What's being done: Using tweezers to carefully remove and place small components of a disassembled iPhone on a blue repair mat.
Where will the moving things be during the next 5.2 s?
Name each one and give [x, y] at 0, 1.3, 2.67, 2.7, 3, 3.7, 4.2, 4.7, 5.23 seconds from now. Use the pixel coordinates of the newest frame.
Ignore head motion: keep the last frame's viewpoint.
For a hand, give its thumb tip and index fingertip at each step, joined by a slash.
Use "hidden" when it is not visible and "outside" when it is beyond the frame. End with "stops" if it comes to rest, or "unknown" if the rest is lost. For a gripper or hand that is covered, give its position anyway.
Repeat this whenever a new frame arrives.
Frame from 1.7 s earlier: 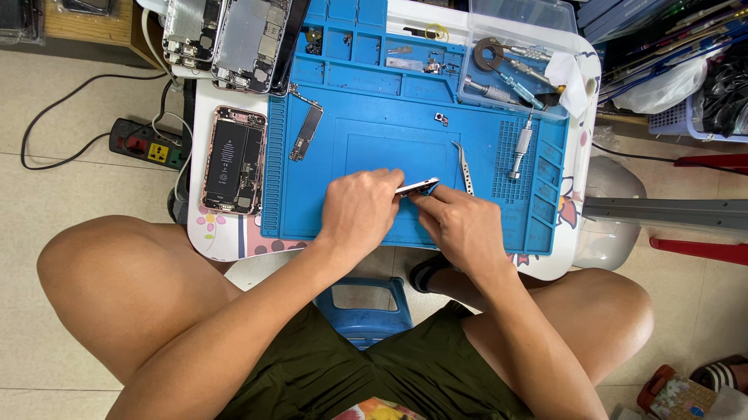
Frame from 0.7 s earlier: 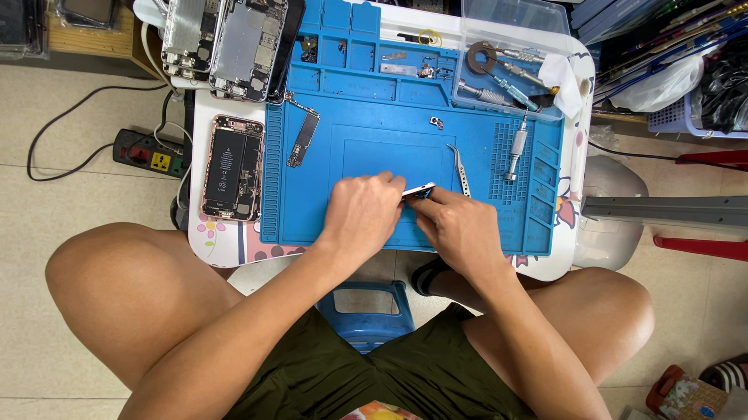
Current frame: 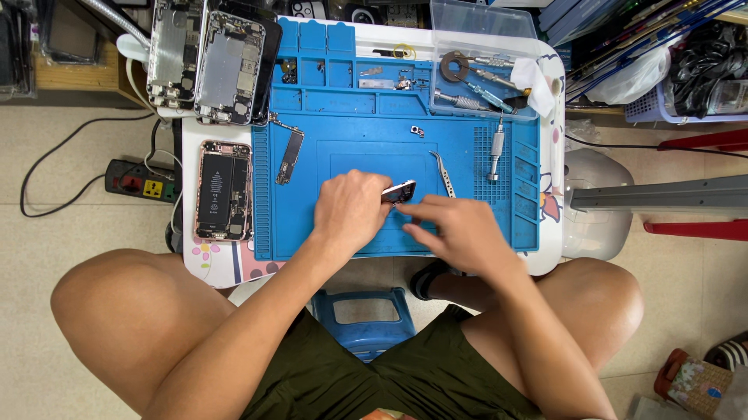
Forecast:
silver precision screwdriver: [497, 150] [602, 178] [577, 186] [577, 186] [581, 188] [452, 146] [438, 159] [442, 164] [441, 164]
left hand: [381, 203]/[377, 204] [389, 208]/[396, 181] [391, 206]/[397, 180] [391, 206]/[397, 179] [390, 207]/[396, 181] [384, 201]/[393, 177] [382, 195]/[394, 174] stops
right hand: [408, 218]/[399, 212] [594, 178]/[580, 172] [564, 178]/[561, 178] [564, 178]/[562, 178] [569, 179]/[566, 177] [438, 142]/[441, 140] [429, 153]/[429, 151] [433, 160]/[434, 157] [434, 162]/[435, 157]

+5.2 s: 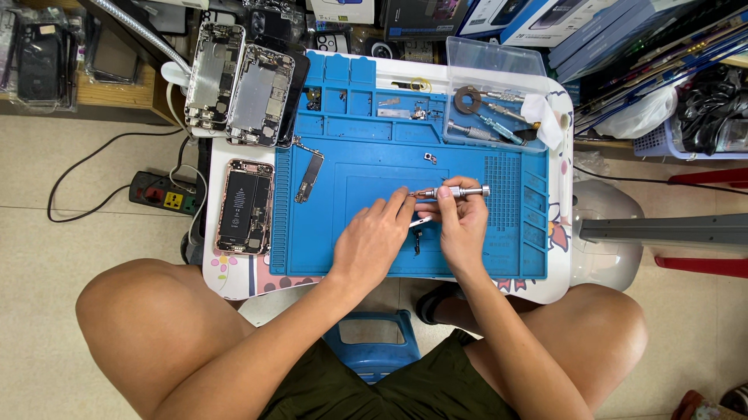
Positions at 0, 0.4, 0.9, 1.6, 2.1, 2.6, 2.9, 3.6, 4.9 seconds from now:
pink iPhone rear housing: [416, 223] [416, 222] [412, 222] [389, 215] [391, 231] [394, 223] [392, 224] [392, 210] [397, 212]
silver precision screwdriver: [451, 191] [459, 190] [492, 177] [528, 168] [506, 117] stops
light blue precision screwdriver: [498, 127] [498, 127] [498, 127] [498, 127] [498, 127] [498, 127] [497, 127] [540, 134] [469, 185]
left hand: [391, 220]/[410, 201] [393, 220]/[411, 202] [391, 224]/[395, 230] [415, 223]/[403, 218] [418, 242]/[407, 230] [417, 235]/[407, 220] [416, 235]/[406, 221] [399, 226]/[392, 221] [398, 228]/[393, 192]
right hand: [444, 188]/[445, 184] [455, 185]/[454, 184] [475, 166]/[478, 172] [522, 170]/[536, 156] [504, 126]/[504, 113] [503, 137]/[505, 132] [508, 137]/[509, 133] [551, 128]/[548, 126] [454, 178]/[447, 180]

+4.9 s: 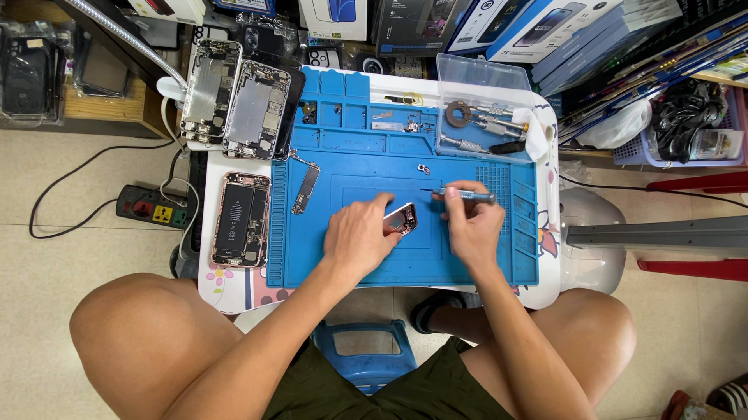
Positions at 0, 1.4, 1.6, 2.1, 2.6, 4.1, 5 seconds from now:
pink iPhone rear housing: [394, 222] [413, 224] stops
left hand: [395, 238]/[389, 203] [389, 229]/[408, 206] [390, 229]/[408, 205] [391, 229]/[406, 206] [389, 233]/[407, 209] stops

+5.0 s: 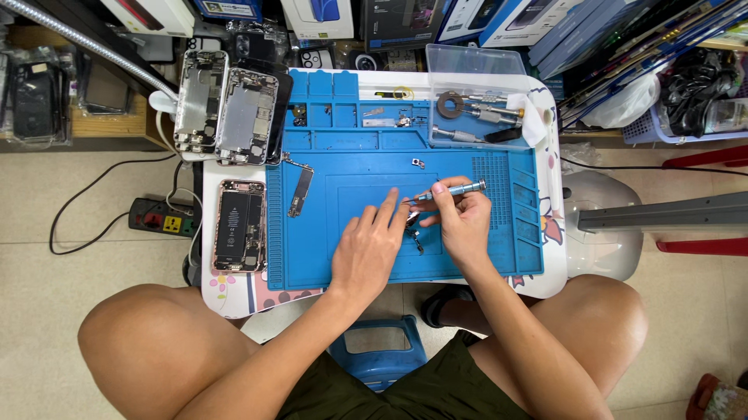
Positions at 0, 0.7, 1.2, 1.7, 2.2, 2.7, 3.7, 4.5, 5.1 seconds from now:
pink iPhone rear housing: [409, 220] [395, 221] [387, 218] [373, 216] [381, 227] [381, 212] [394, 209] [392, 215] [390, 215]
light blue precision screwdriver: [449, 192] [442, 212] [450, 202] [460, 199] [465, 196] [456, 202] [430, 203] stops
left hand: [386, 228]/[404, 206] [391, 234]/[390, 225] [394, 235]/[388, 220] [398, 215]/[390, 203] [406, 234]/[397, 221] [389, 227]/[381, 218] [378, 237]/[389, 214] [377, 233]/[380, 233] [381, 231]/[381, 232]
right hand: [434, 184]/[429, 191] [426, 210]/[427, 215] [446, 192]/[439, 203] [472, 178]/[456, 190] [470, 184]/[460, 193] [445, 198]/[443, 203] [429, 191]/[420, 199] stops

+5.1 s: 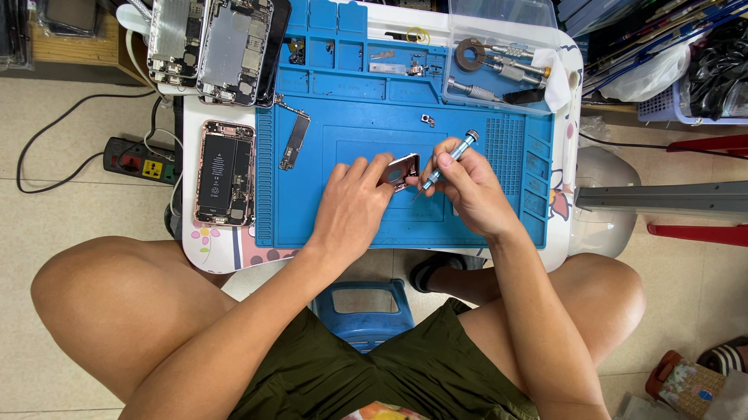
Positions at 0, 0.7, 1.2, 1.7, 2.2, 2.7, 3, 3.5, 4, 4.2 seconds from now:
light blue precision screwdriver: [446, 162] [449, 160] [435, 154] [430, 154] [427, 155] [427, 155] [427, 155] [426, 156] [418, 160] [415, 156]
right hand: [442, 155]/[433, 164] [438, 156]/[436, 166] [422, 148]/[423, 162] [413, 155]/[420, 162] [411, 158]/[420, 162] [411, 157]/[419, 161] [411, 158]/[419, 162] [409, 158]/[417, 162] [399, 162]/[406, 163] [400, 162]/[417, 123]

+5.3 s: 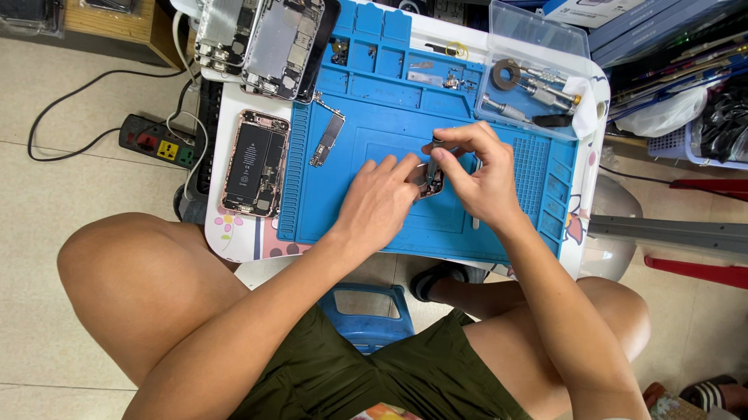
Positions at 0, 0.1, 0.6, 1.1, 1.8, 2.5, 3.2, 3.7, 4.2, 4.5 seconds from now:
pink iPhone rear housing: [418, 181] [419, 181] [421, 180] [421, 179] [422, 181] [430, 193] [415, 176] stops
light blue precision screwdriver: [432, 163] [434, 162] [445, 158] [449, 154] [518, 188] [515, 195] [515, 183] [509, 183] stops
left hand: [405, 199]/[409, 201] [404, 200]/[407, 202] [407, 196]/[409, 199] [411, 197]/[409, 200] [415, 197]/[411, 200] [410, 200]/[410, 208] [408, 199]/[416, 198] [410, 201]/[417, 199] [412, 202]/[420, 199] [440, 200]/[443, 193]
right hand: [435, 149]/[434, 133] [432, 148]/[438, 133] [441, 155]/[451, 135] [443, 156]/[462, 136] [530, 169]/[541, 158] [563, 186]/[511, 184] [516, 171]/[510, 176] [507, 172]/[502, 176] [507, 170]/[503, 175] [509, 177]/[494, 176]

